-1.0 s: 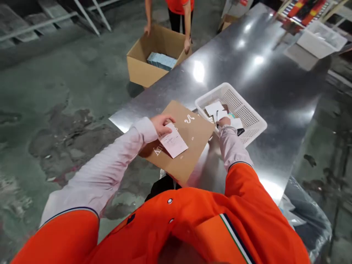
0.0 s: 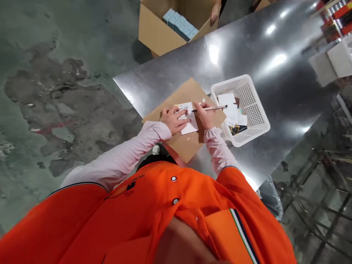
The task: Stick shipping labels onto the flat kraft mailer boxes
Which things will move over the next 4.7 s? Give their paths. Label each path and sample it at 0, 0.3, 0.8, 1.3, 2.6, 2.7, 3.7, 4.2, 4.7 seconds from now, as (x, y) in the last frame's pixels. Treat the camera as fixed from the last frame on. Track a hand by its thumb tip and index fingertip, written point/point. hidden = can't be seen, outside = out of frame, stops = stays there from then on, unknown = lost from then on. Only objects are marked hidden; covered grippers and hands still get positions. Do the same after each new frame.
pen: (224, 108) (212, 109) (212, 110) (209, 109) (204, 111) (205, 111) (203, 112) (204, 112) (206, 111)

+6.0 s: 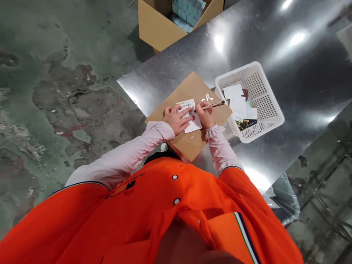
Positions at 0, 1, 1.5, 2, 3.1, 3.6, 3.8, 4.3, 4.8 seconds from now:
strip of shipping labels: (189, 116) (187, 116) (186, 118) (186, 125) (144, 190) (158, 167) (158, 164) (156, 160) (171, 168)
left hand: (189, 123)/(192, 118) (184, 123)/(187, 110) (183, 124)/(187, 117) (175, 133)/(183, 121) (147, 178)/(147, 177) (144, 169)/(148, 169) (141, 168)/(145, 167) (158, 155)/(162, 154) (188, 153)/(186, 144)
right hand: (197, 102)/(201, 110) (239, 97)/(243, 103) (187, 121)/(200, 117) (183, 129)/(191, 128) (159, 183)/(147, 176) (168, 162)/(161, 156) (171, 158)/(163, 153) (155, 167)/(158, 163) (182, 172)/(176, 170)

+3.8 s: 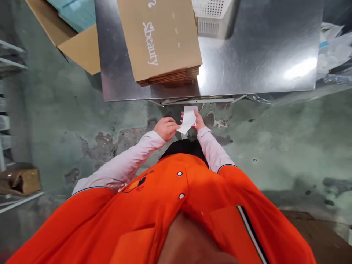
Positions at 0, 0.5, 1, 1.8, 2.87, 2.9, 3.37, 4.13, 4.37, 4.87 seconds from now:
strip of shipping labels: (188, 120) (178, 110) (183, 80) (218, 48) (148, 100) (150, 100) (158, 93) (175, 87) (177, 93) (165, 113)
left hand: (176, 128)/(179, 127) (173, 102)/(177, 102) (169, 26)/(167, 38) (211, 7)/(207, 12) (139, 83)/(146, 86) (140, 83)/(147, 85) (164, 76)/(165, 80) (177, 79)/(177, 81) (171, 86)/(170, 85) (160, 115)/(155, 110)
right hand: (194, 110)/(184, 112) (183, 114)/(182, 112) (195, 71)/(194, 86) (224, 16)/(227, 22) (145, 74)/(151, 67) (146, 73)/(151, 66) (169, 84)/(162, 68) (175, 68)/(185, 66) (165, 33)/(172, 28) (157, 47)/(156, 27)

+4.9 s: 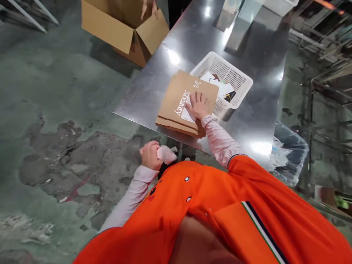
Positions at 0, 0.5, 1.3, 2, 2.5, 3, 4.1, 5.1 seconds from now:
strip of shipping labels: (167, 155) (173, 140) (186, 122) (185, 142) (174, 152) (171, 118) (186, 142) (179, 141)
kraft Sbeauty mailer box 1: (189, 101) (192, 106) (228, 141) (228, 141) (228, 141) (228, 141) hidden hidden
kraft Sbeauty mailer box 2: hidden hidden (188, 104) (188, 104) (188, 104) (189, 106) (228, 139) (228, 139)
white shipping label 1: (189, 110) (185, 113) (226, 148) (226, 148) (226, 148) (226, 148) hidden hidden
white shipping label 2: hidden hidden hidden (188, 129) (188, 115) (186, 110) (224, 143) (224, 143)
white shipping label 3: hidden hidden hidden hidden hidden hidden (193, 133) (187, 113)
left hand: (161, 155)/(160, 150) (169, 109)/(171, 107) (179, 98)/(183, 97) (191, 135)/(184, 134) (175, 162)/(176, 158) (171, 102)/(170, 101) (190, 135)/(186, 133) (184, 142)/(184, 140)
right hand: (183, 109)/(188, 98) (199, 118)/(208, 113) (191, 139)/(187, 130) (187, 127)/(187, 127) (182, 105)/(186, 93) (199, 122)/(208, 118) (186, 138)/(187, 133) (189, 102)/(192, 101)

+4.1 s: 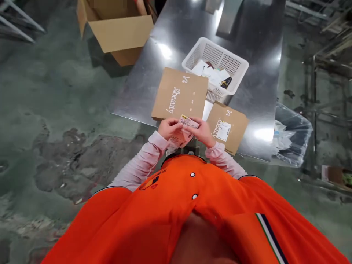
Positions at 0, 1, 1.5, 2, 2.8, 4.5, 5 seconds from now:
strip of shipping labels: (183, 132) (177, 133) (156, 128) (168, 99) (183, 132) hidden (167, 97)
kraft Sbeauty mailer box 3: (180, 96) (180, 96) (180, 96) (200, 86) (234, 125) stops
kraft Sbeauty mailer box 4: hidden hidden hidden hidden (181, 98) (183, 95) (219, 88)
white shipping label 3: (189, 122) (183, 105) (181, 103) (200, 102) (231, 128) (231, 128) hidden
white shipping label 4: hidden hidden hidden hidden (187, 123) (178, 102) (216, 104)
left hand: (185, 125)/(182, 124) (181, 133)/(182, 131) (154, 112)/(156, 116) (168, 90)/(167, 93) (186, 126)/(183, 126) unknown
right hand: (182, 128)/(183, 123) (183, 92)/(186, 91) (170, 125)/(171, 114) (213, 116)/(216, 111) (185, 131)/(186, 125) (190, 118)/(199, 111) (232, 122)/(229, 119)

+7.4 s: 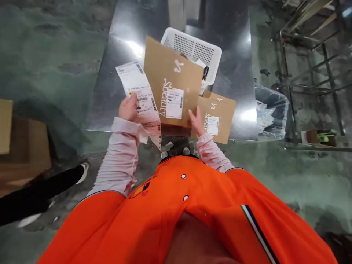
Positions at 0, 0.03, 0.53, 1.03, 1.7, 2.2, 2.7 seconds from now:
strip of shipping labels: (143, 96) (143, 95) (178, 128) (166, 135) hidden hidden (146, 95)
kraft Sbeauty mailer box 5: (173, 84) (179, 81) (211, 116) (211, 116) (211, 116) (211, 116) hidden
flat kraft box with flaps: hidden hidden (160, 99) (160, 99) (160, 99) (188, 103) (214, 107)
white shipping label 5: (174, 103) (181, 104) (211, 124) (211, 124) (211, 124) (211, 124) hidden
white shipping label 6: hidden hidden (184, 119) (165, 127) (161, 107) (188, 110) (213, 113)
right hand: (189, 110)/(193, 107) (195, 110)/(198, 108) (178, 134)/(177, 123) (163, 125)/(166, 124) (153, 110)/(152, 95) unknown

